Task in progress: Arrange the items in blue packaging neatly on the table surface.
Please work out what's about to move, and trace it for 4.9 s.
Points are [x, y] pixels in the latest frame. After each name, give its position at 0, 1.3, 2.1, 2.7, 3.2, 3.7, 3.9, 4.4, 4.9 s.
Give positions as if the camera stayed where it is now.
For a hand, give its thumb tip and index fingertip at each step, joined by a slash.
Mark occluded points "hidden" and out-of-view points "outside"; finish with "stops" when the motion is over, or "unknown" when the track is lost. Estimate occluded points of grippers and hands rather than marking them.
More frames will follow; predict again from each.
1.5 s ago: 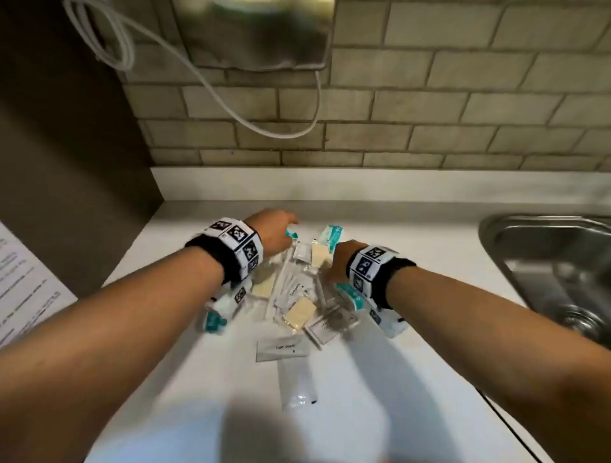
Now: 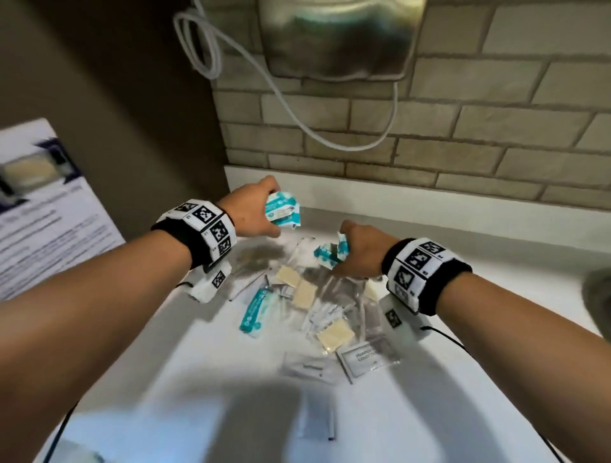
bunch of teal and white packets: [283, 209] [203, 255] [198, 273] [175, 288] stops
teal and white packet: [331, 251] [233, 209] [239, 231] [223, 230] [214, 228] [222, 226] [234, 214] [228, 231] [217, 235]
teal and white packet: hidden hidden hidden [215, 234] [210, 260] [210, 262] [209, 263] [209, 265] hidden
left hand: [280, 234]/[277, 198] [200, 269]/[213, 249] [186, 294]/[212, 261] [201, 236]/[211, 222] [191, 252]/[199, 240] [203, 235]/[209, 236] [210, 253]/[217, 259] [210, 252]/[221, 236] [218, 264]/[217, 242]
right hand: [329, 273]/[340, 231] [216, 222]/[243, 215] [226, 244]/[252, 226] [196, 252]/[230, 229] [203, 245]/[228, 230] [210, 246]/[228, 235] [219, 230]/[239, 211] [231, 229]/[230, 221] [222, 236]/[219, 230]

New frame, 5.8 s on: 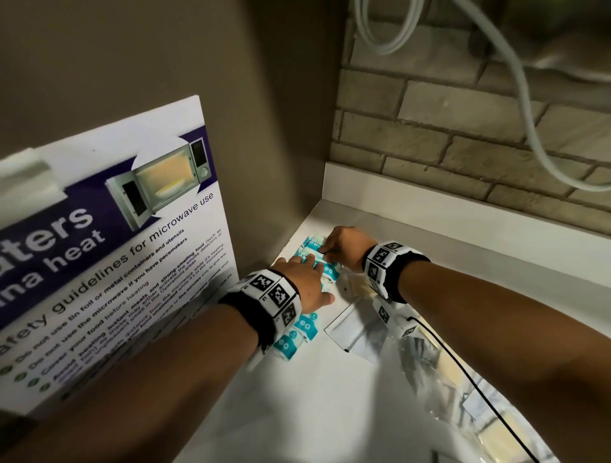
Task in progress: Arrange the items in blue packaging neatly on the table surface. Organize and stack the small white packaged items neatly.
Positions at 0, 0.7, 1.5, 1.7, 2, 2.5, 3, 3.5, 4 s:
bunch of teal and white packets: [297, 334] [300, 327] [294, 338] [294, 337] [290, 334] [292, 314] [297, 306] [291, 293] [291, 293]
teal and white packet: [316, 248] [328, 244] stops
teal and white packet: [327, 270] [313, 255] stops
teal and white packet: hidden [295, 274] [301, 271] [301, 271] [302, 284] [296, 273] [305, 270] stops
left hand: [333, 293]/[320, 260] [301, 318]/[304, 295] [314, 319]/[312, 286] [314, 320]/[314, 286] [296, 321]/[291, 285] [292, 329]/[273, 297] [299, 324]/[279, 292] [390, 368]/[390, 358] outside/[459, 462]
right hand: [326, 258]/[321, 252] [305, 289]/[302, 285] [314, 284]/[309, 277] [315, 283]/[309, 278] [309, 288]/[297, 278] [311, 297]/[294, 281] [311, 298]/[295, 283] [416, 398]/[415, 382] outside

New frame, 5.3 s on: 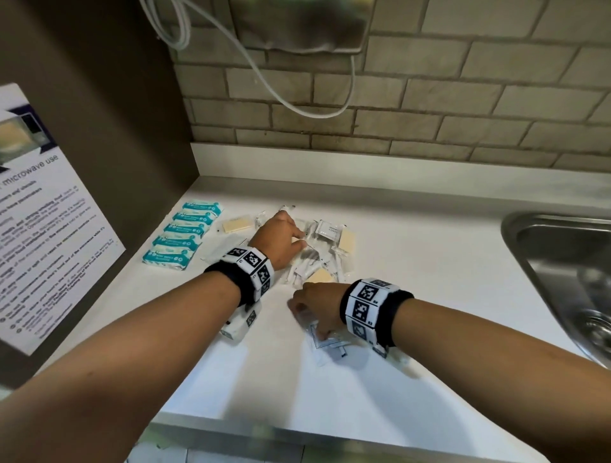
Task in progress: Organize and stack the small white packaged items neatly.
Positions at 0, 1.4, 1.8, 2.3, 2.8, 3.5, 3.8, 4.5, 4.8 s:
stack of white sachets: [329, 338] [373, 217] [382, 199] [322, 190] [313, 186] [283, 208] [215, 175] [201, 189] [216, 205]
left hand: [303, 240]/[301, 233] [324, 230]/[327, 225] [331, 204]/[340, 189] [301, 183]/[319, 183] [295, 183]/[299, 176] [270, 189]/[275, 189] [204, 173]/[198, 166] [183, 187]/[187, 174] [199, 200]/[205, 193]
right hand: [322, 336]/[300, 312] [371, 195]/[380, 204] [397, 180]/[393, 180] [342, 195]/[338, 189] [343, 209]/[342, 173] [269, 188]/[273, 171] [243, 170]/[241, 172] [240, 263]/[234, 256] [247, 258]/[246, 260]

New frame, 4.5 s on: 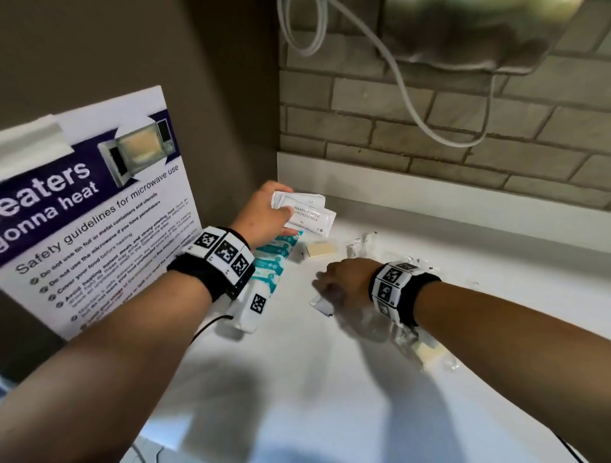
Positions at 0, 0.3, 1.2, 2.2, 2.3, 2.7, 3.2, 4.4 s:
stack of white sachets: [305, 213] [320, 233] [366, 253] [364, 229] [368, 226] [380, 228] [362, 226] [344, 240]
wrapped yellow soap bar: [398, 294] [398, 294] [398, 294] [414, 273] [422, 261] [426, 279] hidden [450, 294]
left hand: [288, 208]/[292, 194] [301, 224]/[309, 217] [343, 234]/[361, 234] [358, 221]/[357, 211] [363, 218]/[362, 209] [374, 221]/[371, 211] [355, 219]/[354, 209] [336, 230]/[338, 222]
right hand: [332, 299]/[321, 287] [348, 298]/[341, 298] [377, 242]/[377, 235] [402, 264]/[389, 254] [414, 252]/[405, 240] [428, 276]/[423, 266] [386, 275]/[377, 268] [383, 275]/[385, 262]

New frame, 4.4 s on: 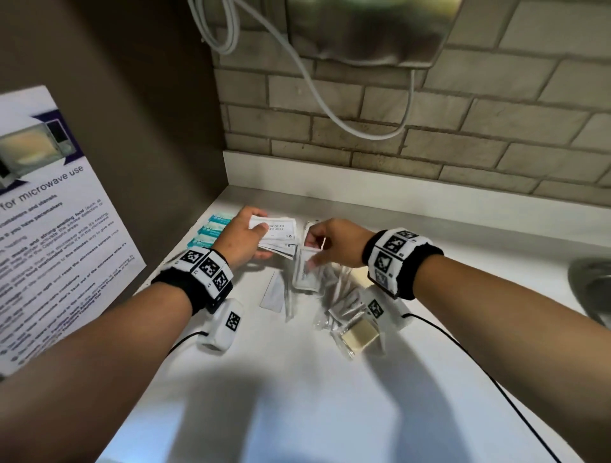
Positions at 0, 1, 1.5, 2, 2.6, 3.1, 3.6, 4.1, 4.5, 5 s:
stack of white sachets: [275, 234] [306, 345] [304, 340] [306, 343] [310, 300] [275, 217] [228, 216] [269, 230] [276, 240] [274, 235]
wrapped yellow soap bar: hidden [262, 254] [262, 254] [262, 254] [262, 254] [260, 250] [258, 246] [296, 288] [310, 294] [310, 294]
toothbrush in clear wrapper: hidden [285, 285] [285, 285] [285, 285] [285, 285] [285, 285] [288, 294] [331, 351] [338, 343] [338, 343]
left hand: [265, 225]/[269, 216] [300, 355]/[301, 345] [300, 361]/[298, 333] [302, 353]/[300, 331] [306, 304]/[307, 278] [266, 208]/[269, 198] [220, 210]/[223, 202] [263, 224]/[267, 217] [271, 231]/[276, 224] [275, 229]/[276, 223]
right hand: [308, 266]/[310, 253] [316, 352]/[321, 340] [305, 349]/[310, 328] [307, 359]/[308, 327] [318, 317]/[315, 299] [293, 239]/[292, 225] [253, 283]/[250, 243] [312, 328]/[291, 283] [286, 273]/[308, 259] [287, 257]/[290, 238]

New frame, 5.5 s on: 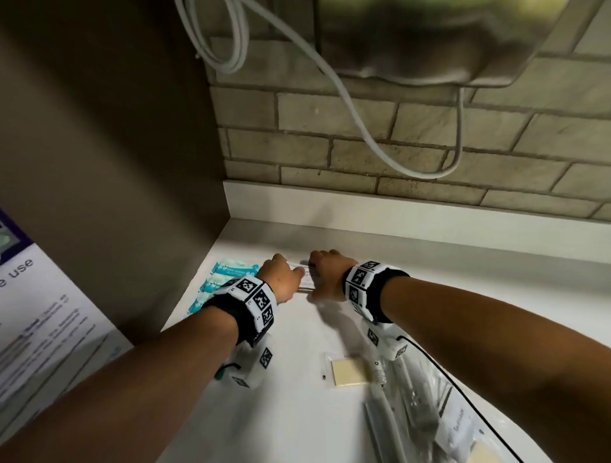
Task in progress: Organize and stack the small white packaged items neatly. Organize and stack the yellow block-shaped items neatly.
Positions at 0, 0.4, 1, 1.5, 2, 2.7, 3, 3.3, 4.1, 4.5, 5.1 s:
stack of white sachets: [304, 278] [307, 280] [308, 278] [308, 277] [316, 277] [302, 273] stops
wrapped yellow soap bar: [350, 371] [350, 371] [350, 371] [350, 371] [350, 371] [361, 367] [413, 326] [479, 389] [503, 400] [530, 407] [540, 415]
wrapped yellow soap bar: [483, 453] [483, 453] [483, 453] [483, 453] [483, 453] outside outside outside [551, 361] [498, 339] [545, 338]
left hand: [301, 266]/[284, 264] [304, 269]/[282, 258] [287, 292]/[295, 277] [288, 288]/[301, 273] [315, 303]/[317, 263] [363, 386]/[345, 365] [411, 342]/[408, 327] [482, 402]/[478, 376] [495, 421]/[499, 401] [486, 402]/[508, 412] [515, 409]/[532, 410]
right hand: [309, 297]/[314, 266] [311, 298]/[311, 263] [322, 296]/[317, 269] [320, 295]/[316, 267] [342, 309]/[335, 272] outside/[476, 462] outside outside [535, 390]/[518, 338] [478, 362]/[483, 350] [531, 363]/[533, 339]

